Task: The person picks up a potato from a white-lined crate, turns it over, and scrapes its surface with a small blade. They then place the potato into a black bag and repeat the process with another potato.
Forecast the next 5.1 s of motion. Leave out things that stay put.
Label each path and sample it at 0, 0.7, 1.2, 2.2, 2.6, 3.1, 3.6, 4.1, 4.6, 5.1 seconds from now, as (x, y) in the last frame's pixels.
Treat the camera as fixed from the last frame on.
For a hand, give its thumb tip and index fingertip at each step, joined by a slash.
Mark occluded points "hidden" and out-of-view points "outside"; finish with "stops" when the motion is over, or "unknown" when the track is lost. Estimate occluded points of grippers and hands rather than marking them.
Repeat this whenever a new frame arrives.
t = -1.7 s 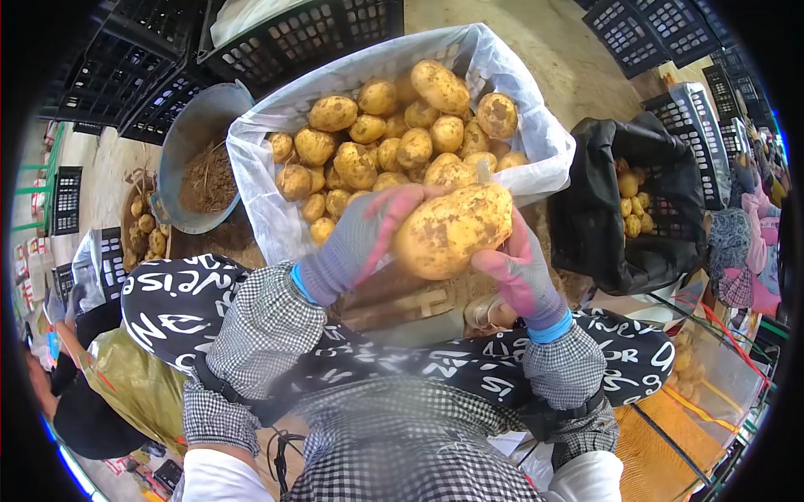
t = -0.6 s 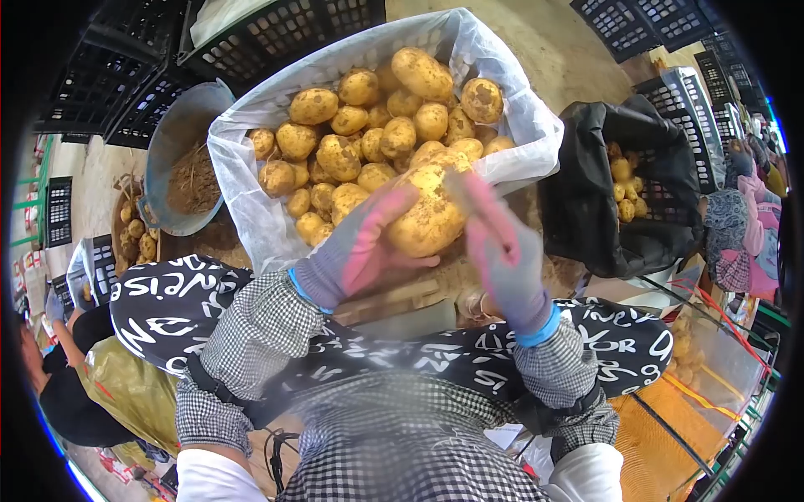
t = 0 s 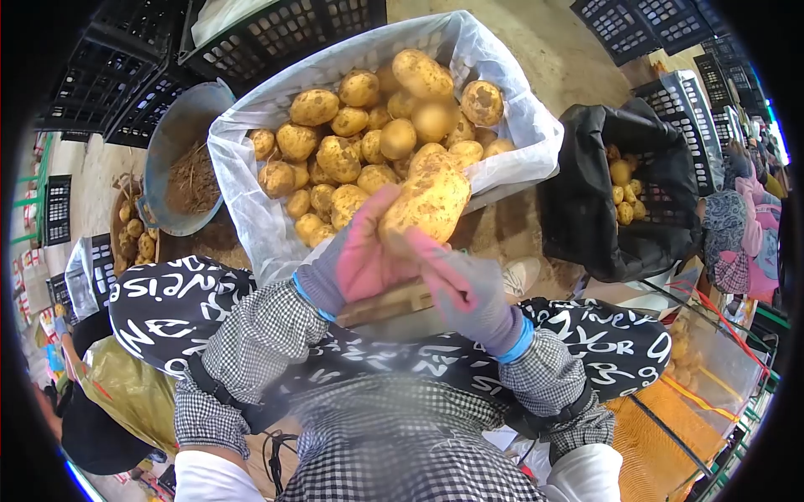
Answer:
large oblong potato: (426, 207) (425, 210) (428, 220) (422, 226) (437, 220) (435, 225) (422, 201) (422, 195) (420, 205) (424, 206)
small scraping blade with green cord: (402, 245) (474, 185) (447, 204) (446, 195) (451, 182) (459, 163) (474, 196) (441, 200) (434, 206) (447, 203)
left hand: (394, 185)/(442, 199) (426, 223)/(428, 190) (432, 246)/(412, 191) (434, 262)/(417, 191) (436, 260)/(430, 187) (388, 191)/(424, 183) (384, 195)/(406, 174) (416, 224)/(396, 173) (414, 230)/(395, 185) (419, 229)/(399, 182)
right hand: (435, 268)/(417, 234) (481, 220)/(476, 180) (473, 227)/(467, 189) (465, 231)/(454, 194) (450, 233)/(451, 186) (454, 261)/(453, 182) (481, 229)/(480, 177) (458, 227)/(453, 181) (443, 245)/(434, 201) (455, 231)/(454, 188)

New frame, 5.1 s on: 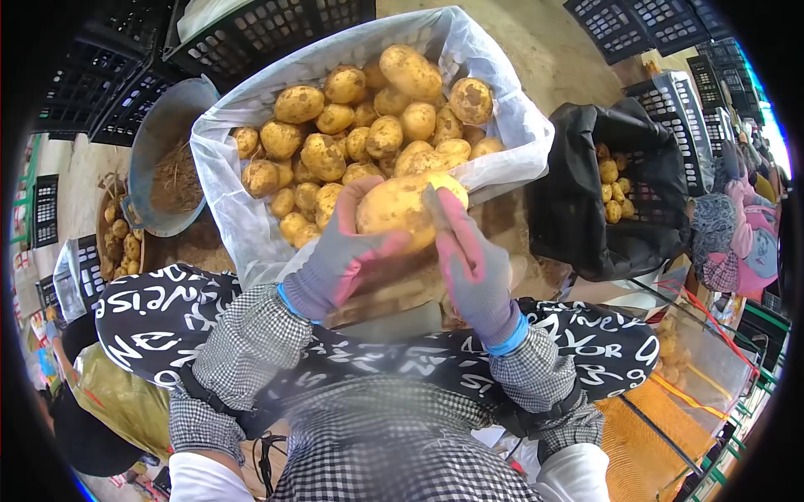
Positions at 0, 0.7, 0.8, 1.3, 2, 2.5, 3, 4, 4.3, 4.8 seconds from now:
large oblong potato: (411, 211) (414, 208) (413, 204) (431, 216) (416, 242) (424, 244) (424, 238) (658, 189) (620, 200) hidden
small scraping blade with green cord: (435, 207) (485, 189) (497, 190) (461, 165) (467, 181) (458, 192) (491, 191) hidden hidden (511, 164)
round yellow potato: (418, 120) (418, 120) (418, 120) (418, 120) (418, 120) (418, 120) (418, 120) (425, 116) (422, 115) (447, 208)
left hand: (405, 236)/(385, 185) (406, 233)/(387, 176) (410, 236)/(390, 166) (400, 230)/(403, 174) (421, 277)/(423, 202) (420, 277)/(434, 209) (416, 266)/(429, 198) (443, 137)/(415, 118) (437, 130)/(407, 100) (438, 234)/(444, 189)
right hand: (443, 236)/(442, 192) (485, 213)/(484, 177) (506, 197)/(506, 166) (472, 212)/(450, 182) (452, 242)/(446, 207) (460, 221)/(447, 202) (491, 218)/(489, 182) (677, 196)/(665, 184) (664, 204)/(655, 192) (455, 251)/(502, 167)

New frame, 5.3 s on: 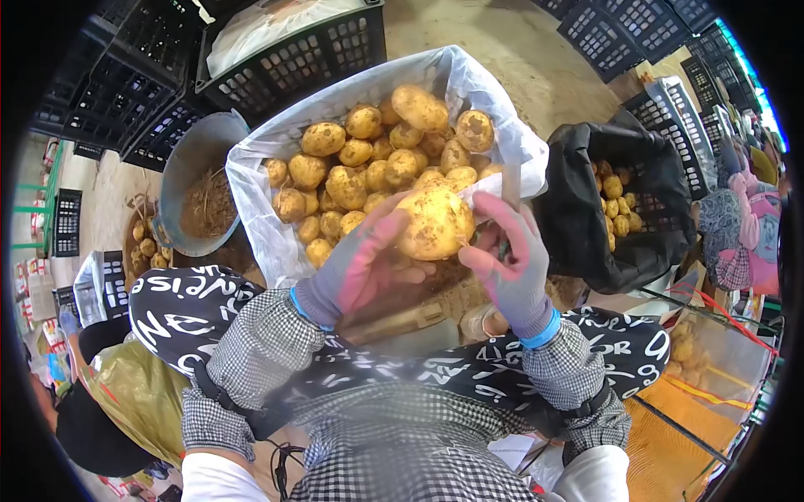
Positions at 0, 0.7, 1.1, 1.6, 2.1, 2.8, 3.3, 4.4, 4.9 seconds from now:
small scraping blade with green cord: (510, 186) (515, 183) (545, 186) (498, 188) (480, 197) (483, 198) (433, 245) hidden (563, 173)
round yellow potato: (433, 223) (440, 232) (432, 227) (442, 242) (434, 248) (444, 263) (423, 240) (595, 178) hidden
oval potato with dirt patches: (402, 167) (402, 167) (402, 167) (402, 167) (402, 167) (402, 167) (402, 167) (402, 167) (422, 175)
right hand: (474, 234)/(476, 204) (489, 212)/(482, 195) (495, 225)/(498, 216) (491, 212)/(474, 207) (456, 253)/(459, 207) (477, 231)/(469, 198) (457, 266)/(442, 223) (616, 179)/(588, 171) (549, 193)/(544, 175)

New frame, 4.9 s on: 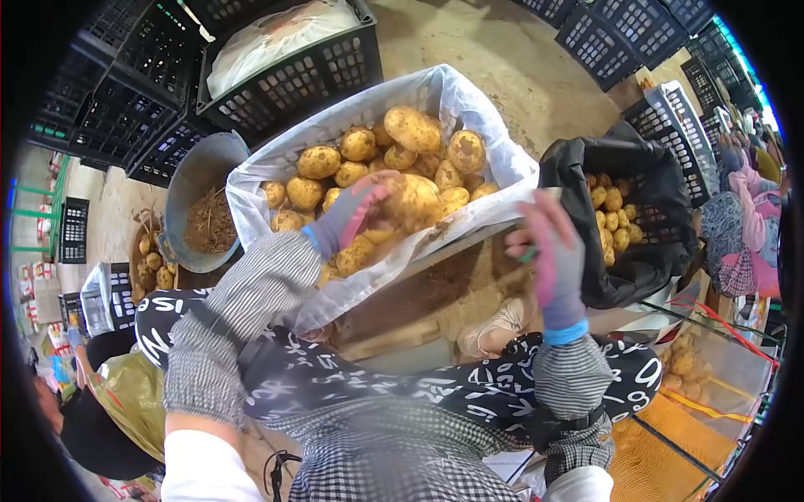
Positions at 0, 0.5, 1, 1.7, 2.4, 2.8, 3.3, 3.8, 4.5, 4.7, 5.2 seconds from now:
small scraping blade with green cord: (548, 197) (451, 226) (447, 220) (447, 229) (464, 224) (458, 222) (453, 231) (445, 222) (442, 218) (445, 216) (578, 203)
oval potato with dirt patches: (410, 201) (419, 270) (409, 260) (412, 273) (415, 256) (412, 256) (407, 263) (402, 265) (407, 260) (411, 261) (629, 203)
left hand: (390, 186)/(398, 177) (394, 237)/(409, 224) (416, 290)/(403, 223) (404, 262)/(405, 232) (414, 283)/(411, 221) (412, 286)/(406, 218) (407, 294)/(408, 223) (403, 303)/(390, 219) (361, 245)/(392, 225) (366, 241)/(396, 229) (405, 200)/(388, 163)
right hand: (532, 218)/(529, 198) (427, 299)/(431, 238) (416, 295)/(434, 227) (415, 302)/(427, 233) (422, 290)/(439, 226) (423, 290)/(436, 230) (431, 292)/(429, 233) (413, 300)/(422, 237) (416, 298)/(432, 227) (418, 296)/(432, 226) (658, 220)/(618, 190)

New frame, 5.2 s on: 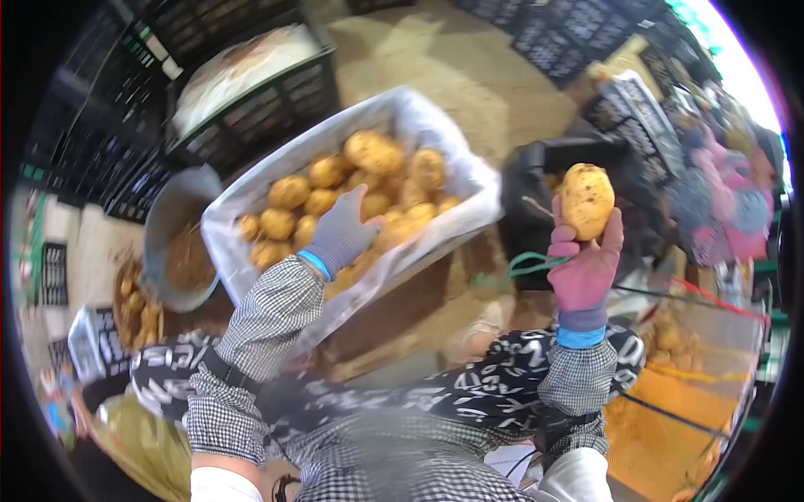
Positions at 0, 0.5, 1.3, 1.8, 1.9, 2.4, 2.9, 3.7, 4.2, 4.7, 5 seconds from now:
small scraping blade with green cord: (538, 207) hidden hidden (426, 237) (427, 237) (431, 246) (444, 234) (446, 257) (414, 285) (423, 243) (417, 247)
plump mud-speckled potato: (427, 169) (424, 162) (383, 287) (382, 280) (384, 282) (390, 286) (386, 276) (387, 274) (385, 275) (397, 284) (404, 291)
left hand: (375, 222)/(356, 189) (439, 185)/(426, 142) (370, 293)/(367, 241) (364, 280)/(377, 242) (362, 272)/(370, 237) (362, 262)/(384, 254) (359, 289)/(380, 241) (354, 287)/(381, 238) (368, 297)/(379, 237) (404, 319)/(385, 243) (382, 294)/(383, 250)

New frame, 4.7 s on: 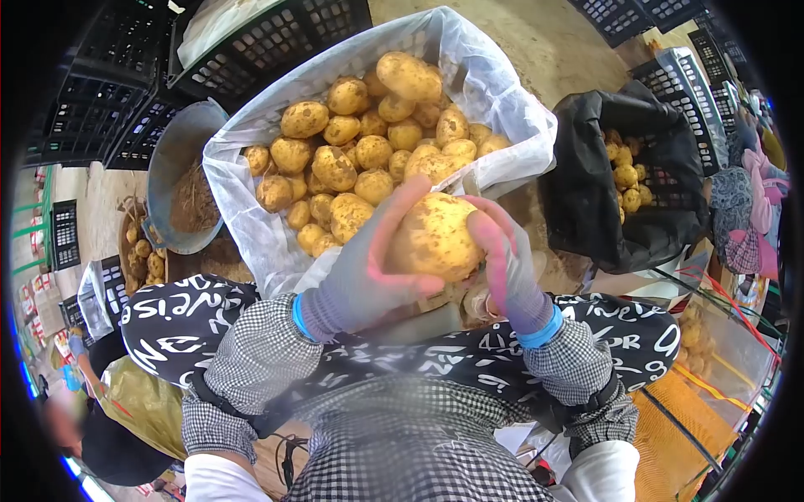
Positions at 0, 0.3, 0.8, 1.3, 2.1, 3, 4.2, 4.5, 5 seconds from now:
small scraping blade with green cord: (471, 187) (462, 192) (462, 191) (456, 202) (474, 195) (437, 217) hidden hidden hidden
plump mud-speckled potato: (435, 238) (444, 249) (421, 241) (415, 256) (408, 223) (421, 232) (426, 220) (429, 232) (545, 193)
left hand: (440, 286)/(421, 182) (416, 254)/(417, 191) (403, 253)/(417, 198) (400, 244)/(401, 206) (414, 265)/(393, 188) (428, 263)/(409, 202) (425, 273)/(410, 172) (428, 279)/(415, 184) (401, 181)/(402, 154)
right hand: (475, 213)/(454, 200) (494, 210)/(451, 205) (443, 276)/(445, 201) (418, 297)/(435, 216) (487, 219)/(495, 167) (456, 252)/(438, 215) (453, 253)/(461, 177) (492, 210)/(460, 191) (588, 184)/(553, 163)

